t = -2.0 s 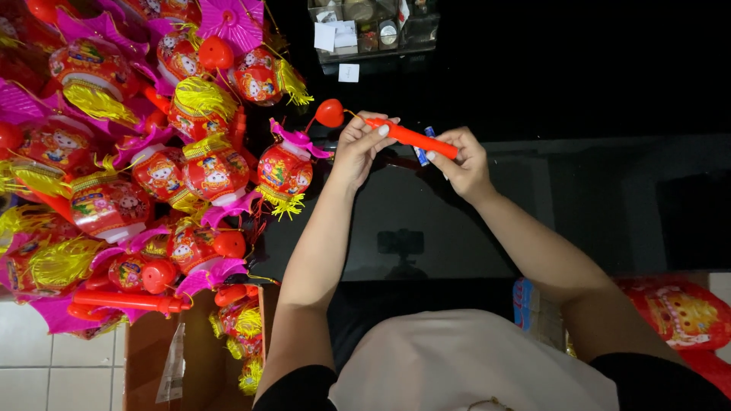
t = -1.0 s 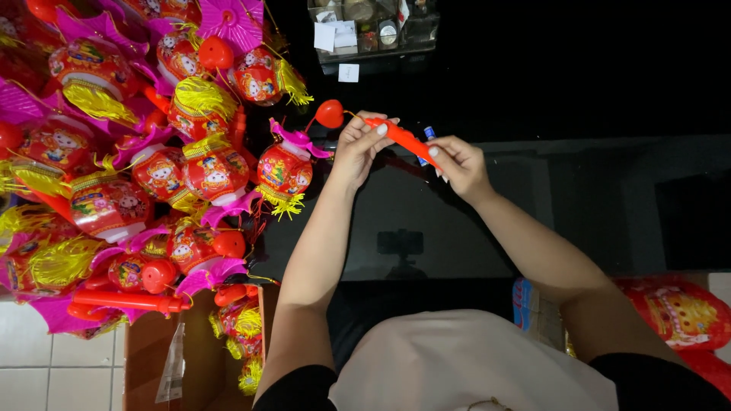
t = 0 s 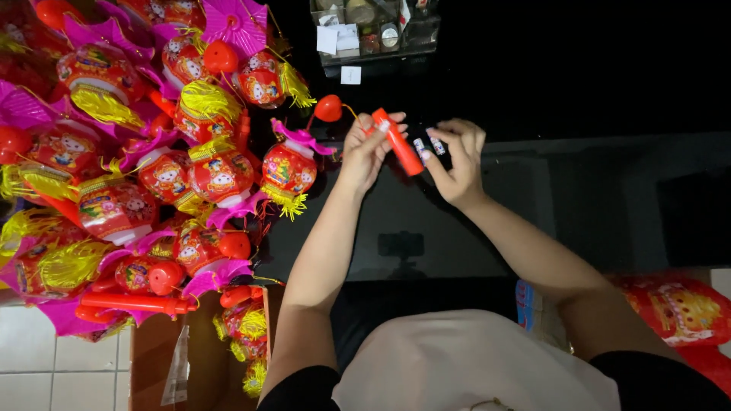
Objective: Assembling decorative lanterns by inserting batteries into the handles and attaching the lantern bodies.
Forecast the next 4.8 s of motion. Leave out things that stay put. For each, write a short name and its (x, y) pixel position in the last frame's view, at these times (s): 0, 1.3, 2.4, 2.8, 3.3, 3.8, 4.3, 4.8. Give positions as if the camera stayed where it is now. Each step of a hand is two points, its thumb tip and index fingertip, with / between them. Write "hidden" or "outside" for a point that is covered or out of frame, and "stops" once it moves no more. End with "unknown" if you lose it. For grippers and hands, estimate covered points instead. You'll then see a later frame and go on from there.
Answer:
red toy lantern with red stick handle: (397, 143) (400, 165) (403, 173) (404, 177) (410, 182) stops
blue and white AA battery: (421, 150) hidden (453, 157) (452, 160) (448, 161) (447, 162) (452, 155) (446, 161)
left hand: (386, 126)/(373, 129) (407, 136)/(402, 142) (417, 146)/(405, 152) (424, 156)/(407, 159) (429, 173)/(404, 165) stops
right hand: (423, 151)/(428, 131) (438, 131)/(431, 126) (441, 126)/(427, 118) (441, 125)/(433, 125) (438, 130)/(435, 119) (435, 133)/(430, 129) (451, 121)/(442, 124) (444, 128)/(441, 127)

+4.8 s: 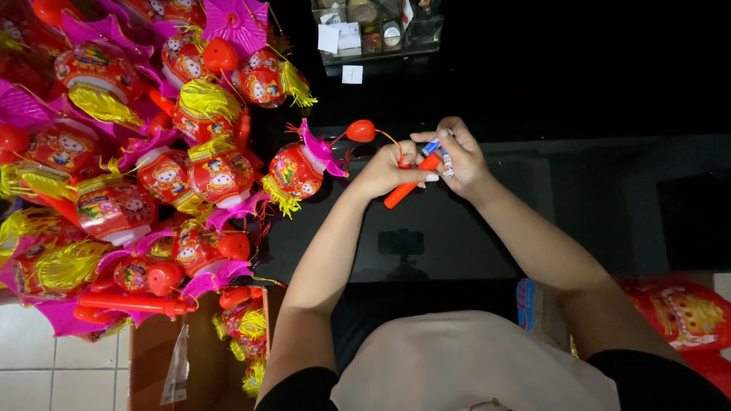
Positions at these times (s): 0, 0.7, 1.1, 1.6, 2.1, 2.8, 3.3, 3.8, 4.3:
blue and white AA battery: (447, 163) (444, 167) (443, 171) (441, 164) (443, 163) (437, 148) (434, 139) stops
left hand: (433, 179)/(404, 166) (433, 177)/(404, 166) (435, 175)/(406, 165) (429, 163)/(400, 160) (428, 162)/(399, 159) (429, 164)/(400, 161) (429, 163)/(399, 159) (433, 168)/(403, 163) (432, 170)/(403, 164)
right hand: (445, 130)/(442, 129) (436, 136)/(438, 129) (427, 143)/(435, 138) (432, 136)/(422, 138) (426, 149)/(425, 146) (439, 134)/(433, 120) (433, 138)/(436, 120) (433, 137)/(434, 122) (431, 137)/(436, 114)

